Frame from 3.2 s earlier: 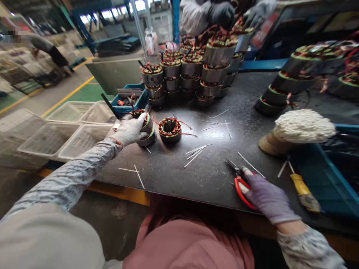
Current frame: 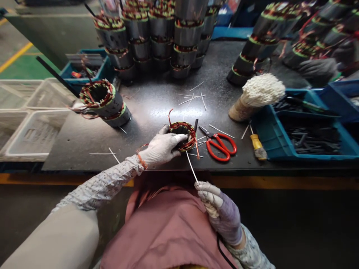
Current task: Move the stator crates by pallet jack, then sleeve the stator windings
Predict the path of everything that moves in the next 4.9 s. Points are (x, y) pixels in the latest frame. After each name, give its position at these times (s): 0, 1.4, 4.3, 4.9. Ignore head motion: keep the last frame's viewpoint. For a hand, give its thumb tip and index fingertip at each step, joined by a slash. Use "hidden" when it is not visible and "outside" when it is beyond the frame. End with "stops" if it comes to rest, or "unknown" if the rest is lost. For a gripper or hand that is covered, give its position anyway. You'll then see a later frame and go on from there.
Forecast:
wound stator with black lead: (182, 137) hidden (190, 134) (190, 133)
thin white sleeve tube: (192, 167) (186, 151) (229, 143) (229, 143)
right hand: (206, 199)/(200, 194) (186, 159)/(185, 156) unknown

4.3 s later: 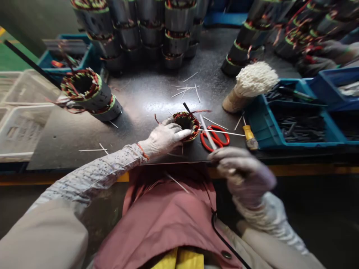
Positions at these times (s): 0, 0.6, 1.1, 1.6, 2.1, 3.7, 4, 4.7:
wound stator with black lead: (185, 127) (185, 126) (184, 127) (184, 126) (185, 126) (186, 130) (190, 127) (192, 124)
thin white sleeve tube: hidden (191, 154) (189, 151) (188, 145) hidden (229, 120) stops
left hand: (183, 142)/(189, 133) (183, 140)/(190, 134) (182, 140)/(189, 131) (185, 139)/(188, 139) (185, 139)/(189, 141) (173, 136)/(180, 139) (184, 138)/(188, 138) (187, 140)/(192, 133)

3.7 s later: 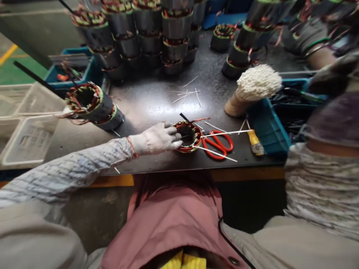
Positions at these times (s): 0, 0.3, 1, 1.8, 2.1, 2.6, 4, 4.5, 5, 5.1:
red-handled scissors: (216, 143) (216, 143) (216, 143) (216, 143) (216, 143) (216, 143) (216, 143) (217, 150) (211, 169) (211, 169)
wound stator with black lead: (187, 137) (191, 134) (193, 131) (192, 133) (193, 133) (193, 131) (191, 134) (190, 137) stops
thin white sleeve tube: hidden hidden (195, 163) (192, 154) (194, 150) (195, 149) hidden (193, 168) (193, 168) hidden
left hand: (175, 144)/(181, 146) (185, 145)/(189, 145) (189, 147)/(193, 140) (189, 143)/(194, 133) (191, 145)/(195, 142) (191, 145)/(197, 142) (189, 149)/(192, 146) (185, 149)/(188, 146) stops

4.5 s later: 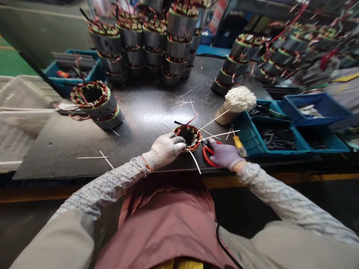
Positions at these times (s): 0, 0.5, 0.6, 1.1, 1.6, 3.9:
red-handled scissors: (209, 153) (205, 168) (205, 169) (214, 167) (212, 159) (206, 134)
right hand: (210, 155)/(210, 141) (204, 164)/(201, 152) (204, 165)/(200, 153) (210, 161)/(207, 150) (206, 155)/(203, 144) (204, 141)/(204, 135)

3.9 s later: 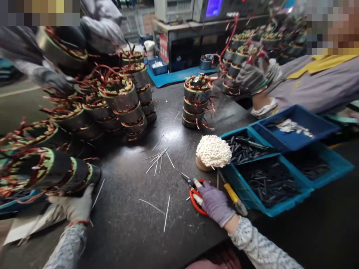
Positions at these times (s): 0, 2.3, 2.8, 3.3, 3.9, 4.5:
red-handled scissors: (195, 194) (213, 197) stops
yellow-handled awl: (232, 194) hidden (187, 237) (171, 245) (132, 238) (168, 242)
stack of wound stators: (196, 102) (196, 102) (129, 205) (125, 211) (121, 207) (118, 205)

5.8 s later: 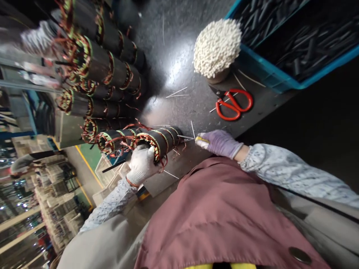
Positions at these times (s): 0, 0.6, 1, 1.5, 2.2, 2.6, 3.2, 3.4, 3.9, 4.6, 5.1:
yellow-handled awl: (199, 139) (194, 141) (171, 135) (191, 138) (193, 135) (178, 135) (202, 116) stops
left hand: (160, 160)/(156, 154) (162, 162)/(157, 156) (160, 162)/(155, 156) (158, 158)/(153, 156) (160, 161)/(154, 158) (159, 162)/(155, 159) (151, 151)/(150, 136) (149, 159)/(152, 145) (166, 147)/(159, 148) (171, 158)/(161, 141) (173, 152)/(172, 140)
right hand: (196, 144)/(197, 141) (193, 143)/(196, 142) (173, 141)/(176, 140) (190, 139)/(193, 138) (192, 136)/(195, 136) (181, 136)/(183, 135) (214, 114)/(209, 107) (308, 41)/(293, 42) (315, 27)/(314, 26) (211, 127)/(212, 122) (182, 141)/(182, 136)

